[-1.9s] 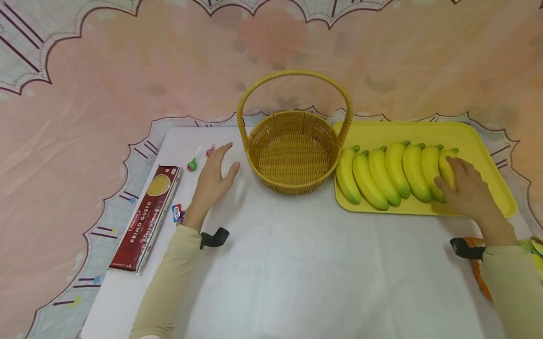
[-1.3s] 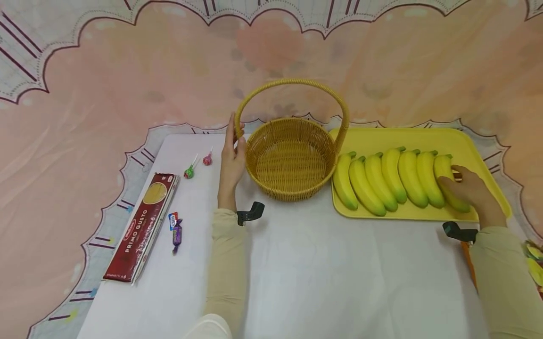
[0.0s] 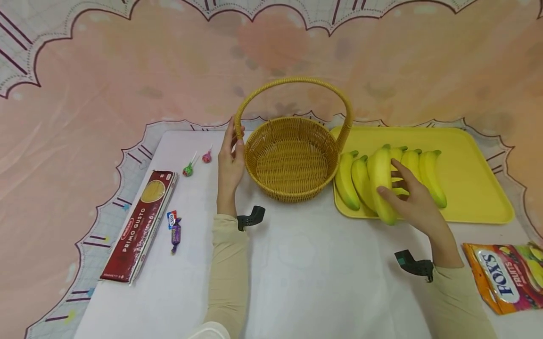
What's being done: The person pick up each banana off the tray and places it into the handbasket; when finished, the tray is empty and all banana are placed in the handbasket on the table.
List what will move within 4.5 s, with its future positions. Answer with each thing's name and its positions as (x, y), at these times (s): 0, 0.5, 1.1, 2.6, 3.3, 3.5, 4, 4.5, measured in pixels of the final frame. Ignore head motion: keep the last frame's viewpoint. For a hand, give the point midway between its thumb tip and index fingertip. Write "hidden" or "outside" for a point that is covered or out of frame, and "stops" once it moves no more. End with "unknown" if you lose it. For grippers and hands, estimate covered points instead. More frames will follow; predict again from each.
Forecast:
yellow banana: (382, 185) (331, 172) (283, 160) (264, 167) stops
right hand: (379, 174) (322, 155) (273, 144) (291, 152) (412, 158) (433, 165) (424, 171) (423, 167)

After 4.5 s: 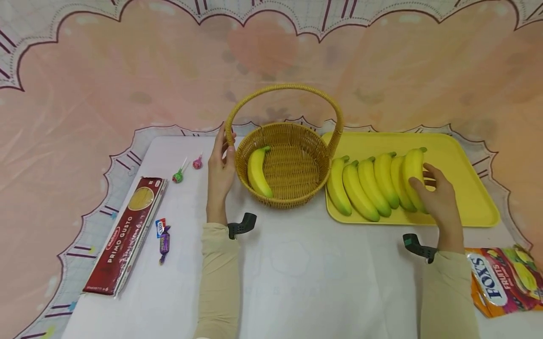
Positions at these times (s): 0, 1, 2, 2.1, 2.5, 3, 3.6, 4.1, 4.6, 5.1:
yellow banana: (413, 179) (338, 189) (287, 170) (284, 171) (272, 173) stops
yellow banana: (399, 182) (399, 182) (399, 182) (399, 182) (399, 182) (399, 182) (399, 182) (401, 180) (401, 185) (387, 179)
left hand: (224, 134) (223, 134) (224, 135) (224, 135) (225, 135) (228, 147) stops
right hand: (413, 170) (333, 180) (278, 160) (275, 166) (266, 157) (289, 140) (386, 160) (399, 172) (399, 175) (387, 169)

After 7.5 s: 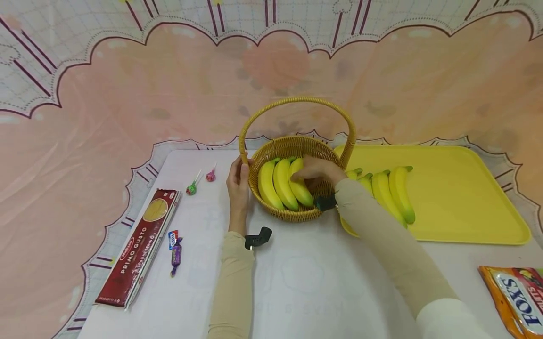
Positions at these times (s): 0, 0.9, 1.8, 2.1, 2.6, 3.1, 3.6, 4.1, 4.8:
yellow banana: (400, 193) (400, 193) (398, 191) (398, 197) (373, 203) (333, 191) (291, 171) (272, 178) (262, 179)
right hand: (293, 167) (319, 160) (395, 188) (396, 191) (372, 201) (331, 188) (287, 161) (266, 168) (261, 165)

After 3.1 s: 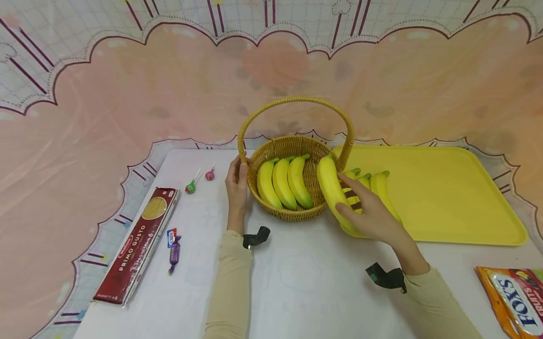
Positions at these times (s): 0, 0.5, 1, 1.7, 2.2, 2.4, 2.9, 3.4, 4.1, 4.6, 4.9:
yellow banana: (333, 191) (290, 172) (271, 179) (261, 180) stops
yellow banana: (382, 191) (382, 191) (382, 191) (382, 191) (382, 191) (382, 191) (382, 191) (382, 197) (374, 206) (348, 206) (330, 196)
right hand: (330, 189) (286, 161) (265, 169) (260, 165) (293, 169) (314, 171) (372, 184) (378, 196) (373, 203) (344, 203) (325, 190)

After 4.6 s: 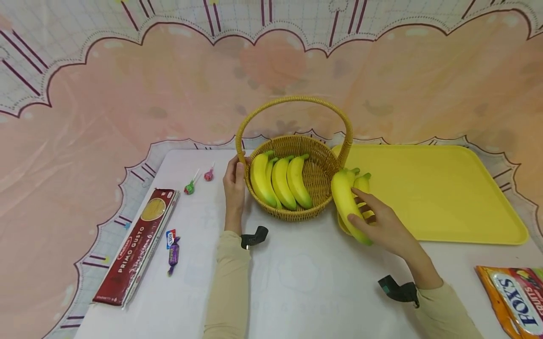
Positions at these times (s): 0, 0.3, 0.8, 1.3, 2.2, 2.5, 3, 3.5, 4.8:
yellow banana: (346, 205) (328, 196) (292, 177) (276, 178) stops
yellow banana: (362, 185) (362, 185) (362, 185) (362, 185) (362, 185) (362, 185) (372, 196) (370, 198) (316, 179)
left hand: (237, 158) (234, 153) (235, 153) (235, 134) (240, 125) stops
right hand: (343, 203) (324, 190) (287, 164) (271, 167) (346, 175) (362, 189) (364, 202) (366, 206) (310, 176)

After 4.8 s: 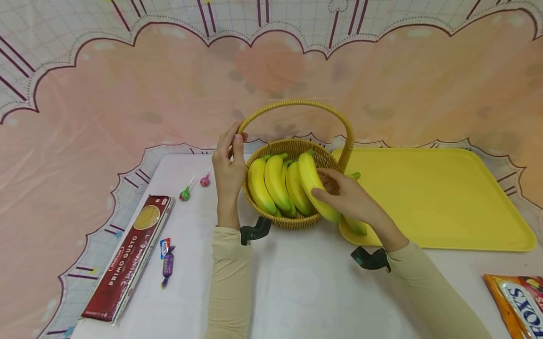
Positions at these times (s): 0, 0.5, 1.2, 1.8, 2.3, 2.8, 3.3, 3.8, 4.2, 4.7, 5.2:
yellow banana: (312, 186) (294, 179) stops
yellow banana: (355, 223) (355, 223) (355, 223) (355, 223) (355, 223) (355, 223) (347, 204) (352, 202) (353, 205) (350, 212) (340, 193)
right hand: (308, 180) (291, 166) (282, 167) (297, 166) (324, 178) (345, 198) (344, 201) (351, 198) (353, 199) (348, 207) (339, 190)

